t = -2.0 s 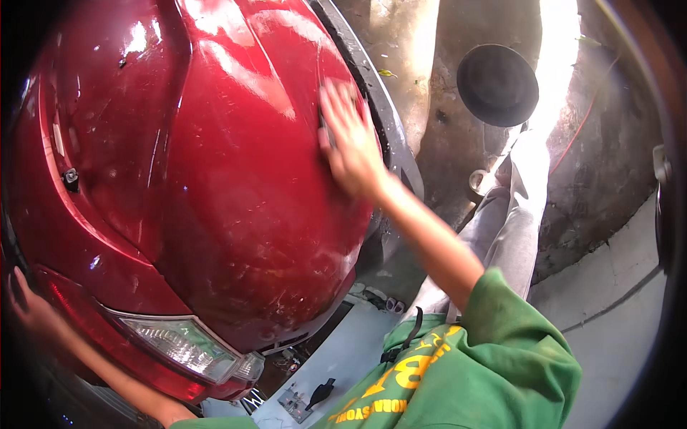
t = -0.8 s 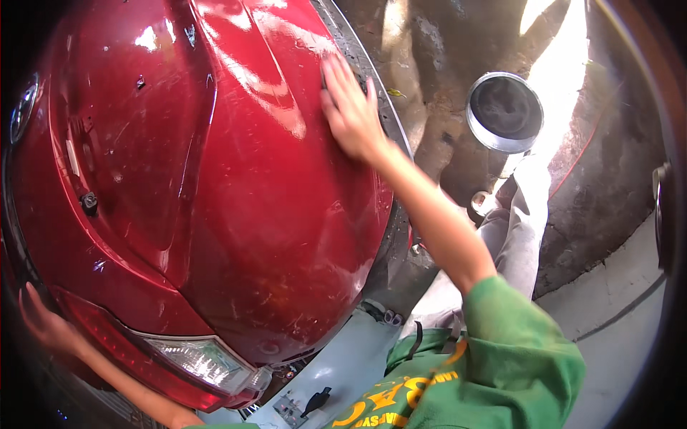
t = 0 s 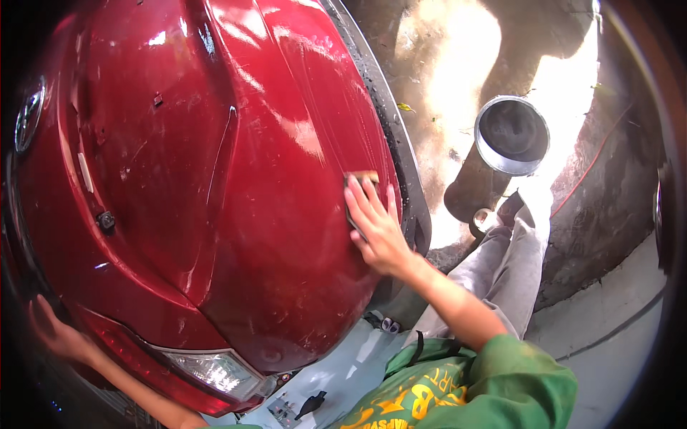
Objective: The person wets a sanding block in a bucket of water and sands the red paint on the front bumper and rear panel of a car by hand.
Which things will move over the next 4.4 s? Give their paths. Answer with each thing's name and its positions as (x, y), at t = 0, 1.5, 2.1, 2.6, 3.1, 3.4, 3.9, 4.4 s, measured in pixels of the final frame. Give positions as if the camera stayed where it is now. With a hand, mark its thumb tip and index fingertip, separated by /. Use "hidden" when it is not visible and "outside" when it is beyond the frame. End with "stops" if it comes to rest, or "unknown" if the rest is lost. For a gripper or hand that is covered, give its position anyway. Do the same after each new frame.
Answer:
sanding block wrapped in dark sandpaper: (363, 193) (360, 170) (359, 105) (379, 136) (360, 106) (371, 219) (355, 170) (356, 162)
dark wet cloth: (40, 317) (39, 316) (35, 303) (35, 305) (35, 307) (35, 308) (50, 326) (57, 329)
left hand: (39, 296)/(34, 296) (37, 293)/(31, 294) (37, 281)/(30, 282) unknown
right hand: (343, 213)/(340, 170) (343, 189)/(339, 147) (348, 130)/(349, 90) (363, 168)/(369, 130) (344, 129)/(346, 92) (353, 237)/(352, 200) (336, 193)/(330, 148) (337, 185)/(333, 140)

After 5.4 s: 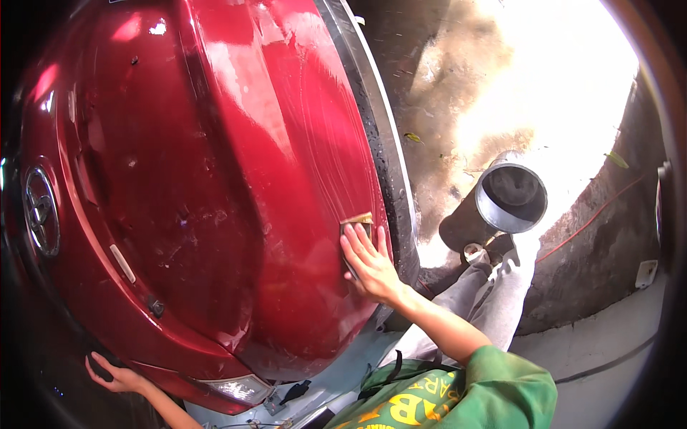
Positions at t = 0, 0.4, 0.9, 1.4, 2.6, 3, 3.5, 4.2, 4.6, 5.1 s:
sanding block wrapped in dark sandpaper: (357, 236) (315, 85) (320, 114) (363, 153) (354, 244) (346, 215) (353, 217) (326, 82) (341, 192) (346, 219)
dark wet cloth: (101, 369) (99, 365) (88, 356) (77, 341) (98, 369) (103, 371) stops
left hand: (93, 355)/(88, 354) (93, 352)/(87, 351) (84, 340)/(78, 338) (81, 322)/(70, 326) (90, 351)/(83, 351) (94, 358)/(88, 356) (99, 362)/(94, 360) stops
right hand: (341, 257)/(335, 218) (301, 108)/(301, 71) (304, 131)/(302, 97) (349, 165)/(354, 131) (341, 273)/(339, 242) (327, 234)/(325, 196) (336, 236)/(334, 197) (309, 116)/(310, 73) (321, 224)/(315, 177) (326, 234)/(322, 190)

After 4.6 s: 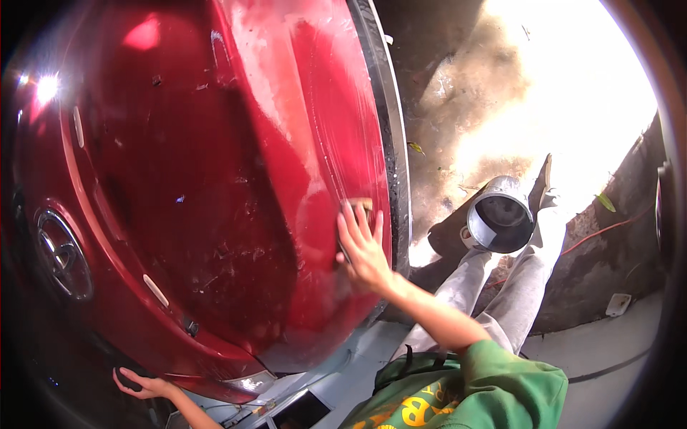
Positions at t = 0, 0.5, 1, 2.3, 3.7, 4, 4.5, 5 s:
sanding block wrapped in dark sandpaper: (357, 220) (359, 242) (366, 252) (352, 178) (347, 31) (349, 193) (360, 246) (366, 298)
dark wet cloth: (130, 380) (126, 376) (123, 375) (104, 365) (124, 373) (127, 381) (126, 373) (92, 358)
left hand: (120, 370)/(114, 367) (117, 367)/(111, 365) (116, 364)/(110, 363) (103, 352)/(94, 350) (115, 365)/(110, 361) (119, 374)/(114, 370) (117, 363)/(111, 361) (97, 348)/(86, 346)
right hand: (336, 245)/(336, 205) (339, 252)/(340, 216) (344, 272)/(349, 239) (335, 213)/(341, 178) (323, 64)/(330, 30) (330, 215)/(329, 172) (344, 261)/(345, 228) (352, 304)/(358, 284)

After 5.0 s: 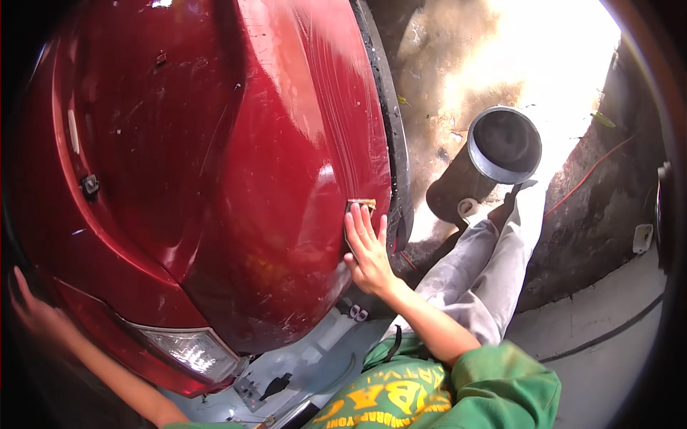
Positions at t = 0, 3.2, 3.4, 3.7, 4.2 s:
sanding block wrapped in dark sandpaper: (361, 219) (342, 96) (358, 206) (366, 124) (349, 56)
right hand: (343, 233)/(347, 194) (327, 117)/(333, 77) (337, 227)/(344, 188) (350, 145)/(357, 104) (327, 73)/(337, 38)

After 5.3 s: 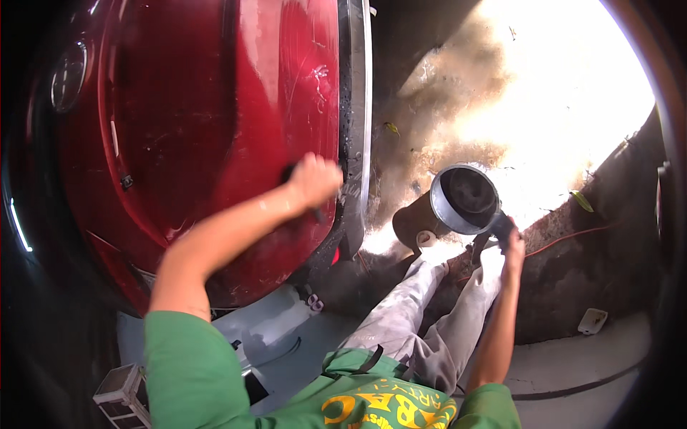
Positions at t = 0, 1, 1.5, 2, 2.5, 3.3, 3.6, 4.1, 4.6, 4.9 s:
sanding block wrapped in dark sandpaper: (502, 230) (499, 202) (510, 203) (452, 175) (474, 148) (589, 242) (597, 247) (585, 244) (577, 290) (511, 258)
dark wet cloth: (306, 184) (475, 189) (461, 193) (435, 205) (293, 139) (321, 106) (303, 192) (271, 9) (316, 244) (365, 251)
left hand: (328, 183)/(327, 181) (479, 191)/(473, 181) (472, 199)/(466, 190) (447, 213)/(430, 179) (314, 167)/(320, 158) (328, 134)/(333, 127) (304, 217)/(306, 214) outside (327, 263)/(329, 259) (371, 262)/(371, 238)
right hand: (517, 224)/(510, 216) (500, 202)/(508, 196) (513, 200)/(517, 195) (447, 184)/(455, 173) (473, 160)/(478, 144) (586, 255)/(600, 230) (596, 259)/(609, 244) (585, 257)/(590, 247) (571, 298)/(578, 298) (512, 265)/(516, 260)

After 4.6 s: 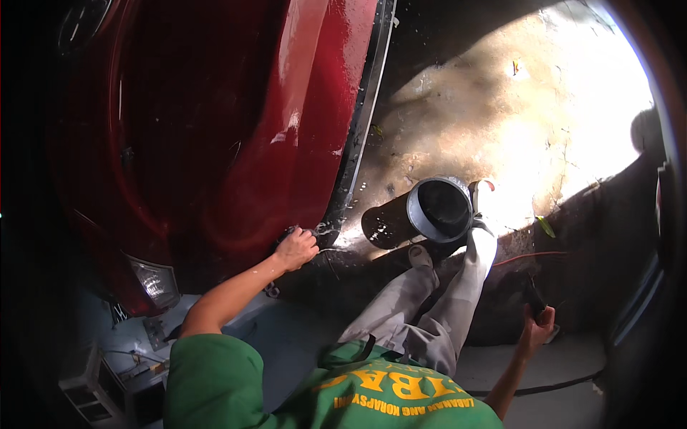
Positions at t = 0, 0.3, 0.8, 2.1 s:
sanding block wrapped in dark sandpaper: (535, 300) (477, 267) (451, 168) (396, 135)
dark wet cloth: (297, 237) (352, 249) (437, 210) (333, 127)
left hand: (307, 256)/(309, 252) (357, 260)/(360, 238) (455, 216)/(445, 199) (348, 132)/(346, 110)
right hand: (529, 306)/(535, 307) (478, 274)/(481, 270) (453, 173)/(447, 178) (396, 111)/(394, 95)

